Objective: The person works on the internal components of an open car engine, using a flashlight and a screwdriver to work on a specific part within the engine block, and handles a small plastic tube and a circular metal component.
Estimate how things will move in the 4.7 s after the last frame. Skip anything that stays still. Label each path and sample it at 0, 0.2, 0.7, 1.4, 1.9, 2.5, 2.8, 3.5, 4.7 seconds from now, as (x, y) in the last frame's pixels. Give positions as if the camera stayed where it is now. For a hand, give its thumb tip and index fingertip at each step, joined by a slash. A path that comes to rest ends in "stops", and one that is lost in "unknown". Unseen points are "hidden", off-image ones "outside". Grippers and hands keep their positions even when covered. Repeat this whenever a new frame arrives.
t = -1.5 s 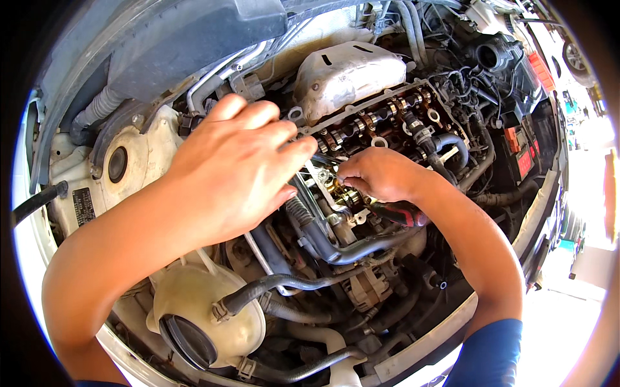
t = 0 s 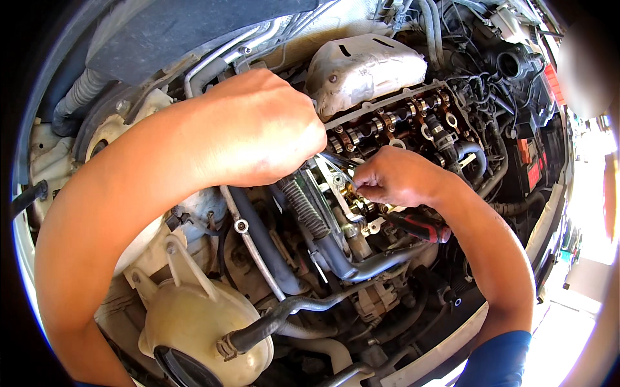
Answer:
thin white plastic zip ties: (337, 168) (339, 171) (343, 163) (344, 165) (334, 163) (342, 159) (340, 151) (360, 157) (367, 107)
left hand: (295, 149)/(283, 148) (296, 157)/(280, 153) (298, 156)/(289, 159) (301, 163)/(299, 162) (294, 148)/(301, 141) (301, 138)/(317, 133) (301, 128)/(314, 122) (338, 139)/(339, 126) (346, 135)/(358, 116)
right hand: (366, 195)/(368, 190) (370, 192)/(370, 188) (370, 189)/(369, 183) (367, 188)/(363, 183) (368, 192)/(366, 187) (371, 193)/(374, 186) (368, 190)/(372, 184) (373, 186)/(375, 180) (376, 185)/(371, 179)

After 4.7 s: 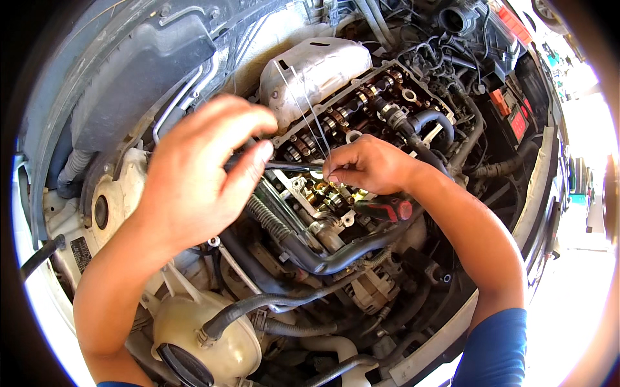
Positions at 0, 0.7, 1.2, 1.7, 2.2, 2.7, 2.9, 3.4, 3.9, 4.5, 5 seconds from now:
thin white plastic zip ties: (306, 111) outside hidden hidden hidden hidden hidden hidden hidden hidden hidden
small dark metal rocker arm: hidden (320, 175) outside outside outside hidden hidden hidden outside hidden outside
left hand: (256, 148)/(262, 129) (313, 219)/(312, 150) outside outside outside unknown
right hand: (334, 179)/(329, 176) (385, 168)/(376, 163) unknown

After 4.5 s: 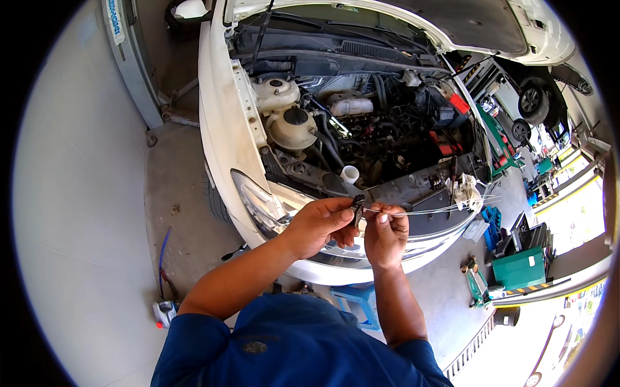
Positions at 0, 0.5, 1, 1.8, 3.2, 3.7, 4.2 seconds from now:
thin white plastic zip ties: (426, 211) (392, 217) (377, 206) (339, 191) (344, 202) (353, 193) (341, 175)
small dark metal rocker arm: (356, 209) (349, 208) (316, 193) hidden hidden hidden hidden
left hand: (349, 211)/(361, 208) (343, 202)/(354, 201) (314, 186)/(325, 178) (331, 192)/(334, 189) (330, 186)/(342, 169) (338, 169)/(355, 154) (337, 149)/(359, 137)
right hand: (379, 218)/(385, 212) (360, 213)/(362, 206) (376, 209)/(372, 204) (354, 201)/(358, 184) (376, 193)/(351, 205) (365, 213)/(350, 210) (349, 201)/(338, 207)

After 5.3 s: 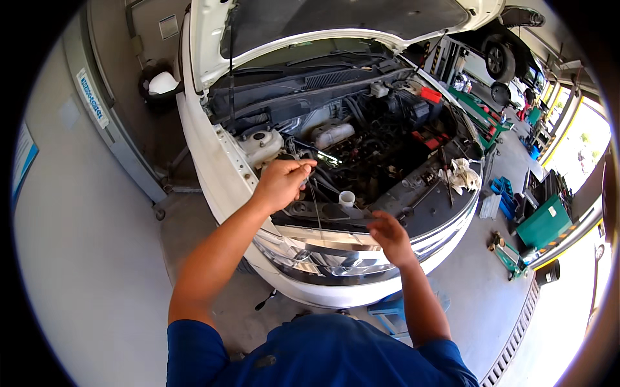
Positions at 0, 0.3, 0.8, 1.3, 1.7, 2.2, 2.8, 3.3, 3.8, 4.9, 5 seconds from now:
thin white plastic zip ties: (315, 203) (325, 217) (332, 202) (343, 213) (347, 215) (346, 214) (324, 211) (337, 210) (348, 223) (366, 235) (360, 247)
small dark metal rocker arm: (303, 184) (317, 213) hidden hidden hidden (315, 243) (312, 237) (319, 244) (325, 251) (347, 261) (336, 267)
left hand: (307, 164)/(310, 166) (319, 194)/(326, 193) (329, 219)/(328, 217) (336, 224)/(339, 225) (330, 229)/(333, 219) (304, 192)/(319, 208) (318, 190)/(330, 195) (340, 200)/(348, 190) (348, 208)/(343, 220) (361, 220)/(363, 229) (362, 234)/(361, 245)
right hand: (371, 224)/(370, 209) (331, 244)/(341, 207) (346, 208)/(345, 196) (346, 206)/(344, 204) (350, 212)/(347, 216) (342, 207)/(339, 202) (328, 216)/(327, 211) (343, 217)/(340, 210) (356, 213)/(354, 202) (372, 226)/(371, 219) (373, 244)/(370, 233)

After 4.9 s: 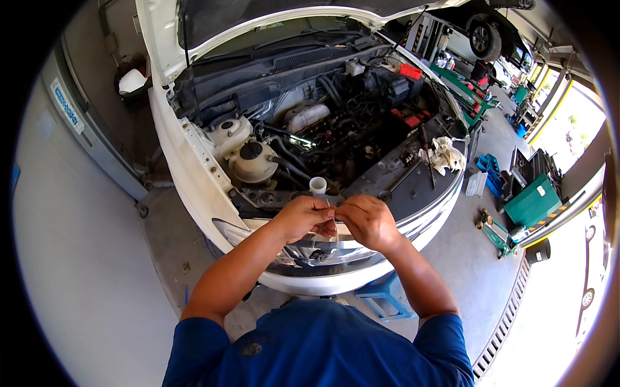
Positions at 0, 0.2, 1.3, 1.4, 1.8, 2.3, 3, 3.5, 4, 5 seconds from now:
thin white plastic zip ties: (335, 227) (329, 241) (352, 252) (353, 253) (350, 249) (350, 246) (346, 286) (375, 333) (433, 358) (512, 338)
small dark metal rocker arm: (318, 255) (305, 263) (315, 265) (314, 264) (311, 249) (307, 232) hidden hidden hidden hidden
left hand: (330, 211)/(333, 220) (331, 227)/(332, 238) (344, 261)/(346, 260) (346, 261)/(347, 260) (347, 255)/(346, 252) (344, 252)/(343, 250) (341, 287)/(340, 282) (372, 334)/(362, 337) (431, 352)/(422, 360) (511, 335)/(507, 340)
right hand: (341, 218)/(339, 211) (343, 239)/(338, 227) (369, 255)/(367, 249) (368, 255)/(367, 249) (361, 252)/(363, 247) (352, 244)/(351, 253) (352, 294)/(354, 286) (380, 339)/(381, 334) (442, 364)/(442, 362) (513, 345)/(515, 341)

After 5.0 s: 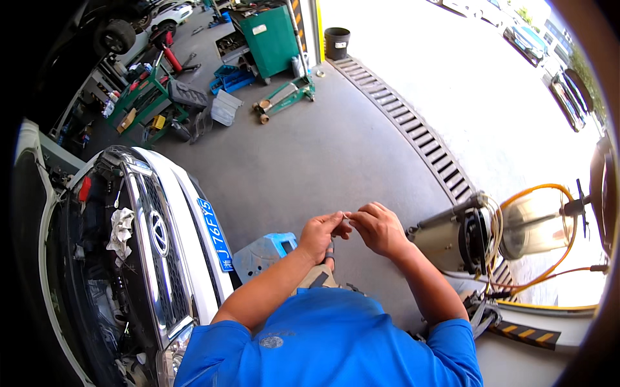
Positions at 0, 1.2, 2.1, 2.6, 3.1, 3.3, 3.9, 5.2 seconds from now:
thin white plastic zip ties: (345, 217) (321, 86) (254, 65) (252, 44) (249, 40) (252, 40) (252, 26) (237, 39)
small dark metal rocker arm: hidden (296, 86) (253, 63) (235, 55) (234, 39) (235, 43) hidden (222, 45)
left hand: (340, 214)/(349, 220) (324, 82)/(322, 85) (251, 66)/(255, 70) (249, 45)/(251, 49) (257, 35)/(256, 36) (256, 37)/(255, 39) (249, 27)/(252, 31) (242, 39)/(240, 40)
right hand: (356, 224)/(352, 218) (327, 87)/(331, 96) (257, 61)/(257, 58) (254, 40)/(255, 42) (259, 41)/(260, 42) (260, 40)/(261, 41) (257, 25)/(254, 21) (245, 34)/(246, 35)

